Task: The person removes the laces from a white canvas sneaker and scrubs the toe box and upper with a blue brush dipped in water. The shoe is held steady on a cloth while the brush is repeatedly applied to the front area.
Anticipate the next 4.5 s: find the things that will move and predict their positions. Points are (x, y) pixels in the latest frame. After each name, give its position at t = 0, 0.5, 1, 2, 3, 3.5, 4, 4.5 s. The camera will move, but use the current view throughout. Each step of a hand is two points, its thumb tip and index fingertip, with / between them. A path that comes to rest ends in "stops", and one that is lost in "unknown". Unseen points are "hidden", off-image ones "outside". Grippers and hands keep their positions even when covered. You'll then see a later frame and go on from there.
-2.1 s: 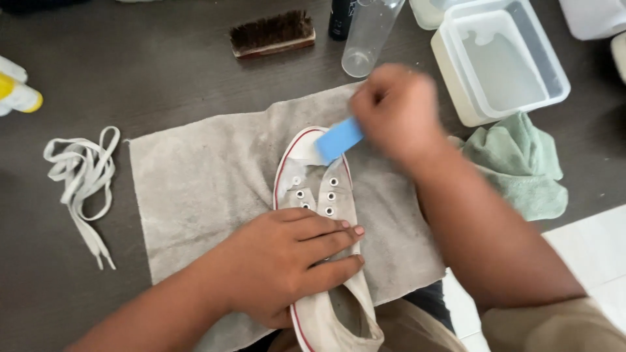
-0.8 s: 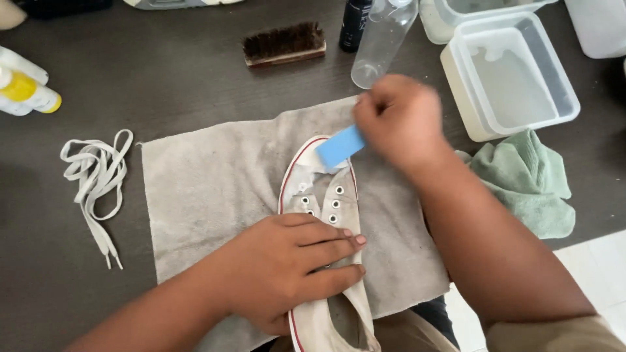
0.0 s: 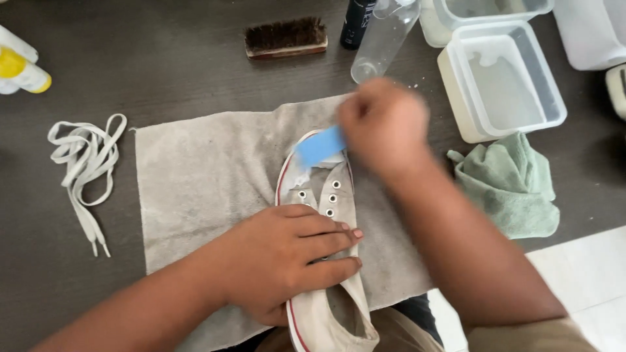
blue scrubbing brush: (321, 147) (308, 164) (333, 134) (334, 130) (342, 133) (291, 176) (336, 134) (310, 158)
left hand: (319, 305)/(352, 269) (313, 308)/(351, 269) (304, 306)/(349, 272) (312, 309)/(353, 271) (311, 311)/(354, 270) (306, 311)/(354, 274) stops
right hand: (353, 102)/(364, 122) (334, 112)/(347, 128) (360, 98)/(373, 116) (363, 96)/(371, 111) (365, 98)/(372, 112) (331, 117)/(339, 129) (360, 99)/(373, 115) (344, 109)/(355, 124)

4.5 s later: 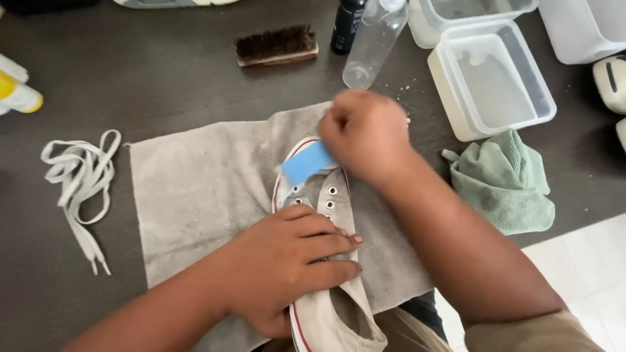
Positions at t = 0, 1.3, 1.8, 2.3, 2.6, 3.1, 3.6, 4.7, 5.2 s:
blue scrubbing brush: (307, 162) (310, 155) (309, 154) (316, 146) (337, 132) (320, 182) (338, 134) (317, 138) (319, 174)
right hand: (339, 113)/(350, 127) (343, 104)/(355, 122) (333, 108)/(341, 123) (346, 107)/(356, 121) (360, 97)/(373, 115) (339, 123)/(354, 139) (357, 98)/(371, 116) (344, 95)/(364, 119) (336, 113)/(361, 138)

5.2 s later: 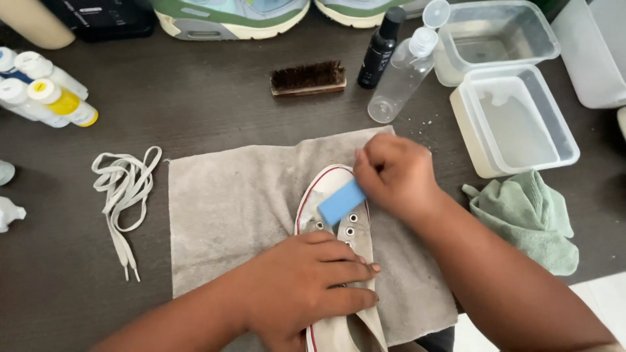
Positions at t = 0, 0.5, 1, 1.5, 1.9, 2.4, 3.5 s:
blue scrubbing brush: (342, 201) (338, 163) (341, 201) (352, 155) (337, 181) (347, 154) (326, 203)
left hand: (325, 344)/(370, 301) (311, 346)/(373, 304) (316, 343)/(370, 305) (315, 348)/(370, 310) (319, 334)/(370, 302) (351, 308)/(372, 303) (342, 305)/(371, 299)
right hand: (362, 145)/(385, 170) (368, 129)/(383, 151) (363, 148)/(384, 170) (366, 174)/(358, 136) (357, 192)/(350, 157) (359, 181)/(357, 146) (348, 213)/(341, 180)

